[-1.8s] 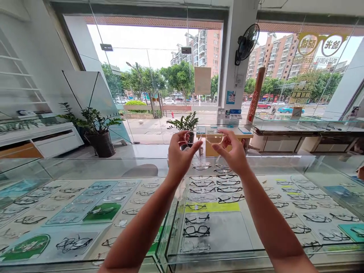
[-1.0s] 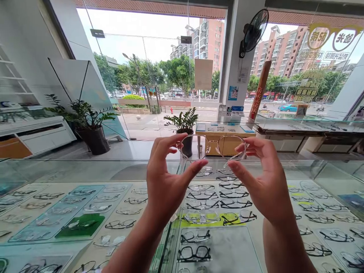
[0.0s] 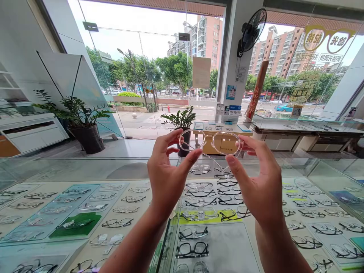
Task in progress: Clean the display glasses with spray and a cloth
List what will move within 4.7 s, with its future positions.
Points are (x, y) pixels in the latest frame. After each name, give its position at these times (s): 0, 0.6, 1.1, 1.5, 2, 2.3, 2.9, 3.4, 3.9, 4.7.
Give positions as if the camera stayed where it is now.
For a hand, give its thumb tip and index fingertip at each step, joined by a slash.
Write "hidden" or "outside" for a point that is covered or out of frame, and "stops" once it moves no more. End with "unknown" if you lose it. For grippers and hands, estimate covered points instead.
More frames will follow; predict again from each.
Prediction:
clear thin-rimmed glasses: (209, 142) (207, 143) (212, 142) (211, 143) (210, 141) (208, 141) (206, 141) (209, 142) (220, 147) (203, 157)
left hand: (200, 150)/(182, 131) (203, 151)/(183, 133) (205, 152)/(187, 134) (206, 154)/(187, 135) (204, 150)/(182, 132) (204, 150)/(181, 132) (204, 150)/(183, 131) (203, 149)/(187, 131) (206, 152)/(212, 143) (195, 155)/(200, 138)
right hand: (229, 156)/(237, 138) (230, 154)/(233, 137) (232, 154)/(237, 133) (231, 153)/(235, 132) (230, 153)/(236, 133) (228, 153)/(234, 134) (223, 151)/(227, 136) (224, 150)/(231, 135) (222, 155)/(225, 150) (219, 154)/(217, 157)

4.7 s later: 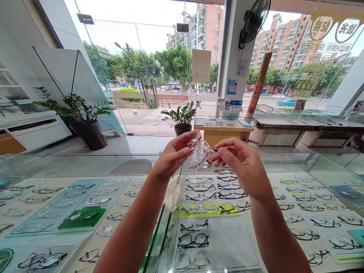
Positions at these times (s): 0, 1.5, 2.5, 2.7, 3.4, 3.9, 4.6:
clear thin-rimmed glasses: hidden hidden hidden hidden (209, 156) (204, 142) (207, 147)
left hand: (193, 150)/(199, 133) (197, 158)/(203, 137) (199, 158)/(198, 132) (201, 162)/(202, 134) (205, 154)/(200, 130) (215, 150)/(215, 151) (207, 147)/(203, 149)
right hand: (217, 149)/(216, 152) (217, 150)/(211, 153) (226, 142)/(225, 159) (214, 152)/(218, 159) (214, 150)/(215, 158) (214, 147)/(213, 152) (211, 151)/(210, 154)

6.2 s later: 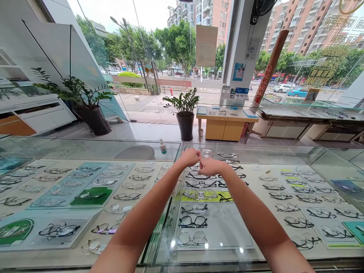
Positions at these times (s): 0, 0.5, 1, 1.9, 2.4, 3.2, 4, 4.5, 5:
black round-framed glasses: (206, 152) (206, 152) (206, 154) (210, 132) (224, 125) (214, 123) (209, 123) (217, 135) (183, 118)
left hand: (199, 159)/(199, 160) (200, 162)/(200, 162) (204, 160)/(204, 160) (209, 140)/(210, 135) (215, 145)/(213, 137) (207, 137)/(205, 139) (204, 134)/(203, 136) (215, 143)/(214, 145) (186, 125)/(185, 128)
right hand: (201, 175)/(203, 172) (208, 154)/(214, 155) (210, 143)/(224, 153) (214, 139)/(222, 149) (218, 138)/(222, 146) (252, 125)/(250, 119) (220, 141)/(215, 141) (224, 138)/(227, 123) (217, 140)/(221, 144)

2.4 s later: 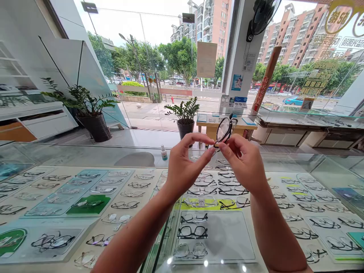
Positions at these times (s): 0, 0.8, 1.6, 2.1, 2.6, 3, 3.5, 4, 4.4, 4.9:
black round-framed glasses: (224, 132) (215, 131) (212, 130) (218, 141) (188, 126) (198, 130) (212, 134) (223, 130) (223, 131) (226, 131)
left hand: (216, 151)/(214, 143) (209, 143)/(207, 145) (206, 141)/(205, 142) (217, 149)/(215, 151) (190, 132)/(189, 135) (200, 136)/(197, 139) (211, 141)/(208, 143) (171, 132)/(166, 125) (176, 154)/(169, 151) (170, 146)/(162, 139)
right hand: (219, 145)/(222, 152) (250, 132)/(247, 127) (221, 147)/(216, 147) (224, 144)/(227, 130) (218, 146)/(222, 150) (210, 151)/(211, 142) (205, 153)/(203, 142) (217, 145)/(212, 136) stops

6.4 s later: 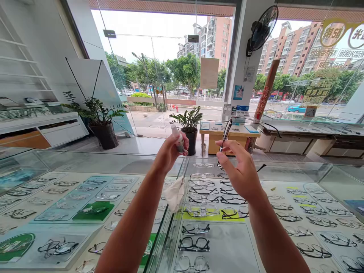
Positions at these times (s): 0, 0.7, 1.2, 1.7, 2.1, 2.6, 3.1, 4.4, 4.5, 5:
black round-framed glasses: (224, 140) (210, 152) (201, 160) (216, 146) stops
small spray bottle: (177, 138) hidden hidden hidden (181, 145) (176, 158) (174, 162) stops
beige cleaning cloth: (175, 194) (175, 194) (175, 194) (175, 194) (175, 194) (175, 194) (175, 194) (174, 195) (176, 189) (196, 161)
left hand: (180, 136)/(184, 140) (166, 133)/(185, 163) (183, 139)/(189, 160) (198, 146)/(196, 166) (174, 133)/(188, 153) unknown
right hand: (219, 153)/(215, 146) (207, 161)/(201, 157) (203, 166)/(194, 166) (218, 149)/(210, 149) (222, 147)/(212, 146) (222, 147)/(213, 146) (221, 148)/(212, 147) (222, 148)/(214, 146) (223, 148)/(214, 146) (220, 150)/(212, 149)

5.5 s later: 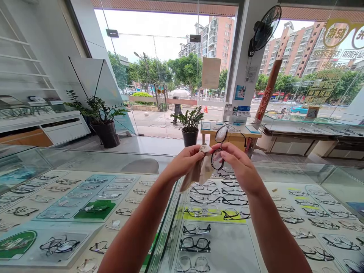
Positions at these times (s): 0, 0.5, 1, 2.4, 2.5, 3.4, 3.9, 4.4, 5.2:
black round-framed glasses: (220, 147) (220, 147) (222, 146) (222, 145) (223, 145) (227, 142) (225, 145) (220, 147) (220, 148)
beige cleaning cloth: (198, 168) (212, 172) (208, 175) (226, 177) (225, 177) (224, 169) (214, 173) (212, 171) (216, 178)
left hand: (209, 154)/(209, 156) (213, 151)/(216, 153) (219, 161)/(220, 161) (216, 160)/(219, 164) (216, 160)/(219, 161) (212, 156)/(215, 155) (204, 160)/(207, 162) (202, 150)/(203, 151) (208, 160)/(212, 160)
right hand: (220, 151)/(212, 150) (221, 151)/(213, 150) (223, 150)/(214, 148) (222, 148)/(215, 147) (223, 147)/(216, 146) (227, 145)/(221, 144) (224, 147)/(218, 146) (221, 149)/(213, 150) (222, 150)/(213, 150)

